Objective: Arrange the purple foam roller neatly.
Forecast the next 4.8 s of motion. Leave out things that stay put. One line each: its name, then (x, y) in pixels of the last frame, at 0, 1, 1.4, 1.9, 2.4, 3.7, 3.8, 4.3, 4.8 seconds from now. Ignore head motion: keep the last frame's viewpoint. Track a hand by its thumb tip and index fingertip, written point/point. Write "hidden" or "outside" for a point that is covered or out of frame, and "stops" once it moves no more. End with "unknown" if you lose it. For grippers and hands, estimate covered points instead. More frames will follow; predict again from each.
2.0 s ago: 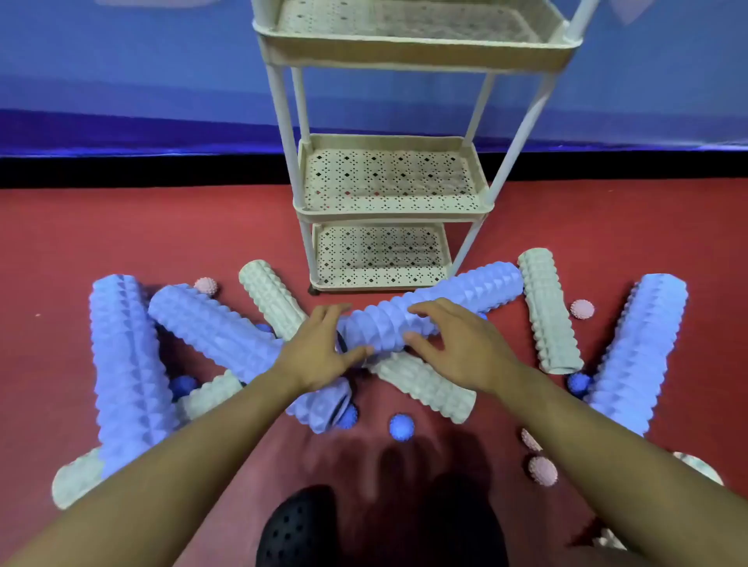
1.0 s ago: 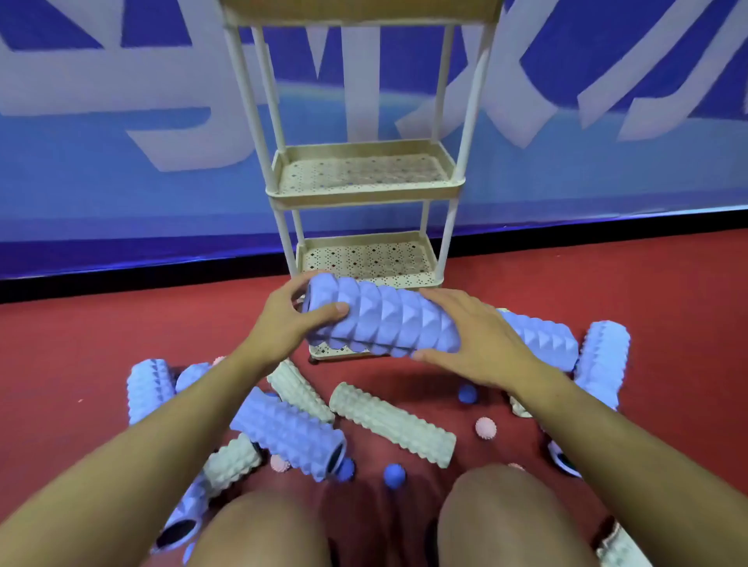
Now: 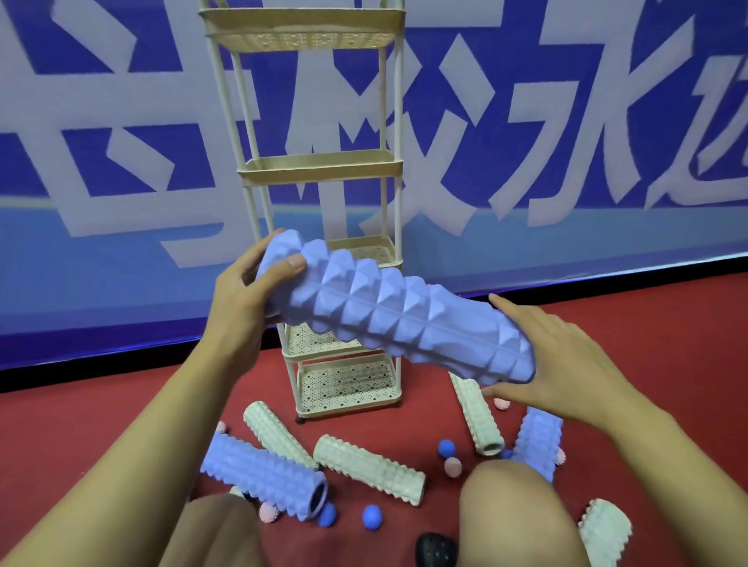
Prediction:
purple foam roller: (421, 318) (487, 321) (471, 357) (449, 375) (465, 355) (427, 363) stops
left hand: (298, 262)/(296, 244) (432, 310)/(434, 303) (424, 338)/(425, 333) (423, 363)/(423, 360) (435, 382)/(429, 380) (412, 327)/(411, 314) (396, 311)/(395, 296) (233, 329)/(233, 306) (161, 432)/(154, 429)
right hand: (485, 396)/(495, 299) (479, 343)/(506, 333) (466, 368)/(472, 376) (450, 383)/(453, 382) (463, 369)/(483, 361) (438, 331)/(433, 313) (426, 318)/(420, 298) (280, 328)/(267, 297) (185, 391)/(179, 366)

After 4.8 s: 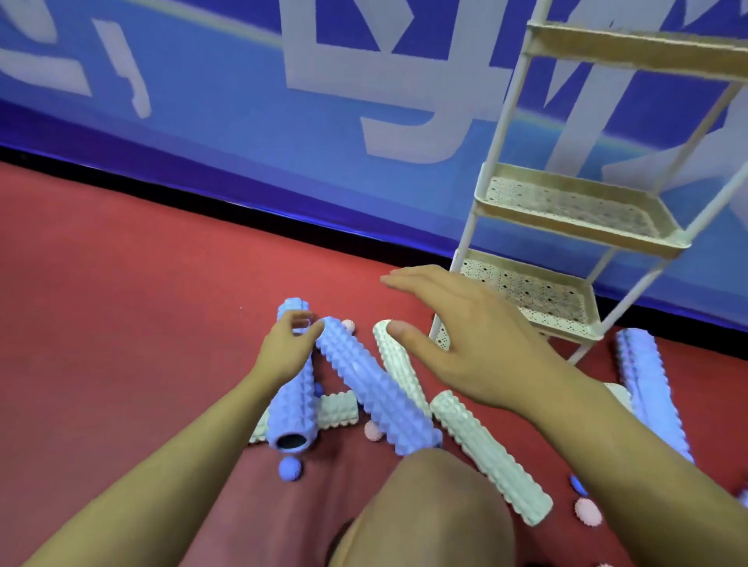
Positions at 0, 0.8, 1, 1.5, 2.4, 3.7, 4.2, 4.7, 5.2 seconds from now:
purple foam roller: (293, 386) (294, 358) (305, 323) (398, 149) hidden outside outside outside outside
left hand: (321, 325)/(314, 318) (303, 389)/(289, 412) (313, 374)/(303, 386) (407, 326)/(365, 301) outside (743, 411)/(733, 391) (705, 417)/(696, 397) (715, 429)/(701, 414) (704, 433)/(693, 417)
right hand: (394, 321)/(386, 282) (369, 346)/(360, 314) (365, 345)/(359, 314) (407, 291)/(422, 238) outside (738, 439)/outside (700, 439)/(740, 449) (698, 484)/(695, 474) (698, 483)/(701, 473)

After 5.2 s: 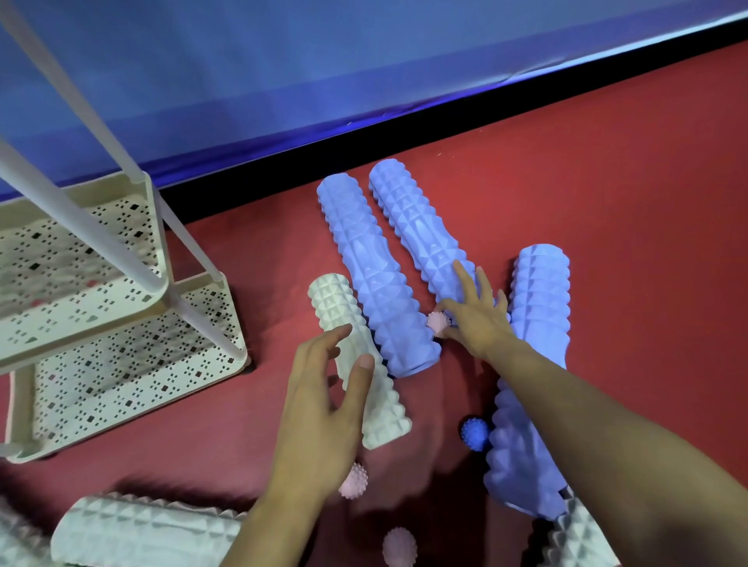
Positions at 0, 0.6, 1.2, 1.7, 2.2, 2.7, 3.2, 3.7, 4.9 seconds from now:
purple foam roller: (424, 234) (424, 234) (435, 251) (418, 256) (415, 260) stops
pink spiky ball: (437, 321) (428, 445) (425, 476) stops
left hand: (364, 360)/(355, 326) (384, 368)/(371, 334) (383, 363)/(374, 336) (373, 369)/(362, 338) (373, 369)/(364, 340) (379, 435)/(375, 381) outside unknown
right hand: (440, 331)/(439, 315) (427, 455)/(435, 432) (452, 332)/(497, 295) (444, 342)/(474, 315) (448, 343)/(473, 314) (460, 389)/(466, 343) outside/(595, 563) unknown

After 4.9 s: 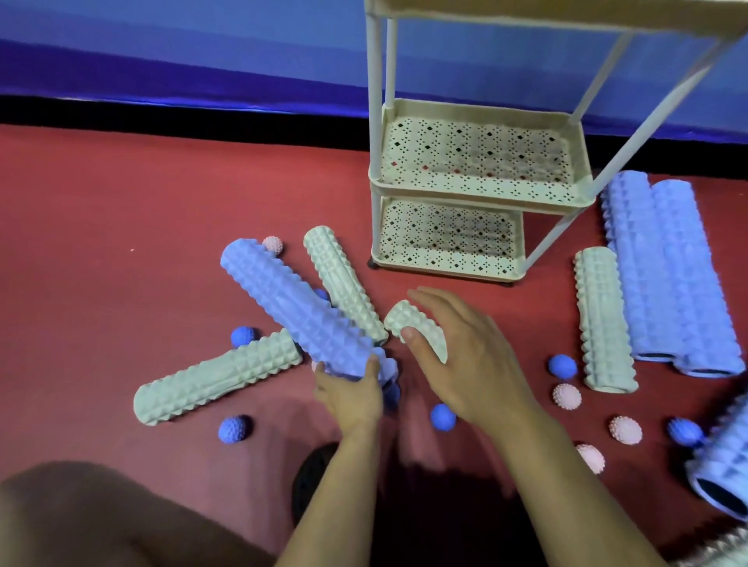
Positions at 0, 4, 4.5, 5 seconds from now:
purple foam roller: (306, 313) (707, 234) (717, 237) (736, 243)
right hand: (409, 330)/(413, 295) (720, 295)/(732, 305) (733, 306)/(747, 308) outside

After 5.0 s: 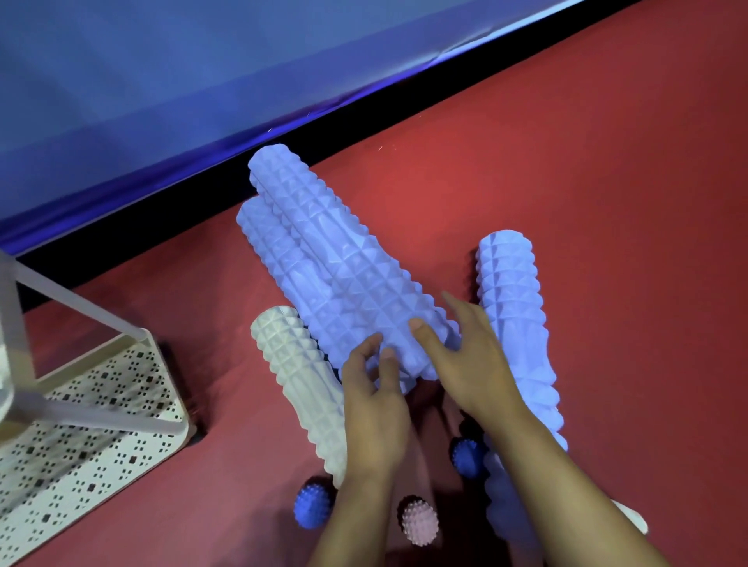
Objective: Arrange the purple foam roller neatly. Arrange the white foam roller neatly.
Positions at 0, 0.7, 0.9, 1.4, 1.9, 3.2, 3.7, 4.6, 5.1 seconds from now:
purple foam roller: (522, 357) (520, 365) (516, 365) (537, 291) (451, 222) (410, 240) (415, 244) (417, 250) (417, 250)
left hand: (386, 346)/(382, 328) (478, 413)/(482, 397) (494, 431)/(503, 418) (491, 388)/(492, 370) (440, 316)/(415, 293) (429, 329)/(399, 300) (415, 347)/(375, 315) outside (347, 566)/(334, 523)
right hand: (413, 322)/(437, 294) (525, 480)/(568, 446) (494, 501)/(541, 478) (521, 426)/(560, 415) (475, 313)/(512, 290) (468, 323)/(491, 288) (483, 324)/(495, 298) outside/(393, 518) (412, 546)/(402, 492)

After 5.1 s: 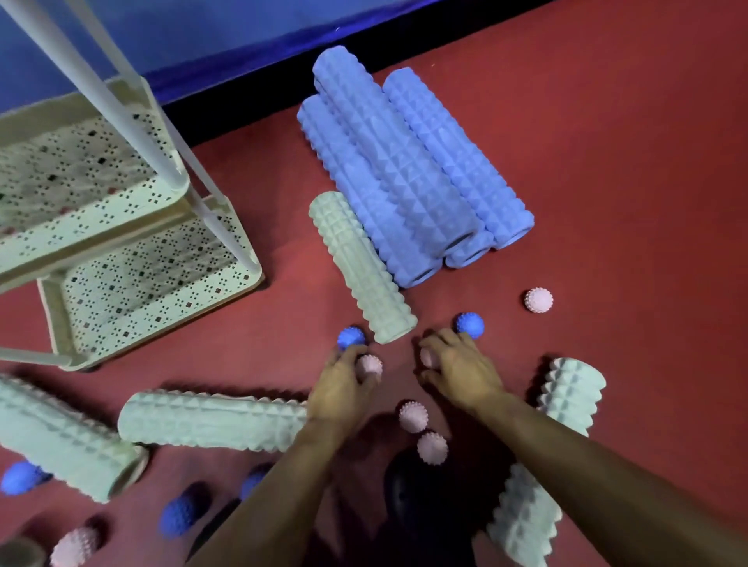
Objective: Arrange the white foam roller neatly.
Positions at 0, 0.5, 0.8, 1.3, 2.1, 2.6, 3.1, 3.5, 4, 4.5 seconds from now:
pink spiky ball: (429, 357) (398, 366) (365, 377) (358, 365) stops
pink spiky ball: (369, 367) (341, 357) (309, 357) (318, 363) stops
pink spiky ball: (538, 300) (538, 300) (538, 300) (538, 300) (538, 300) (539, 297) (490, 299) (415, 325) (297, 334) (297, 340)
blue spiky ball: (351, 339) (351, 339) (351, 339) (320, 289) (330, 315) stops
blue spiky ball: (470, 325) (470, 325) (470, 325) (463, 332) (399, 376) stops
left hand: (378, 372)/(369, 349) (353, 359)/(337, 348) (309, 360)/(298, 354) (325, 321)/(325, 284) (364, 340)/(353, 317) (439, 312)/(437, 293) (438, 319)/(437, 301) (418, 338)/(404, 318) (309, 331)/(291, 325) (310, 344)/(292, 335)
right hand: (424, 372)/(420, 341) (389, 373)/(401, 354) (364, 390)/(372, 376) (454, 344)/(452, 327) (399, 359)/(407, 355) (507, 314)/(510, 295) (479, 305)/(482, 291) (411, 348)/(417, 306) (389, 356)/(387, 319) (393, 349)/(391, 317)

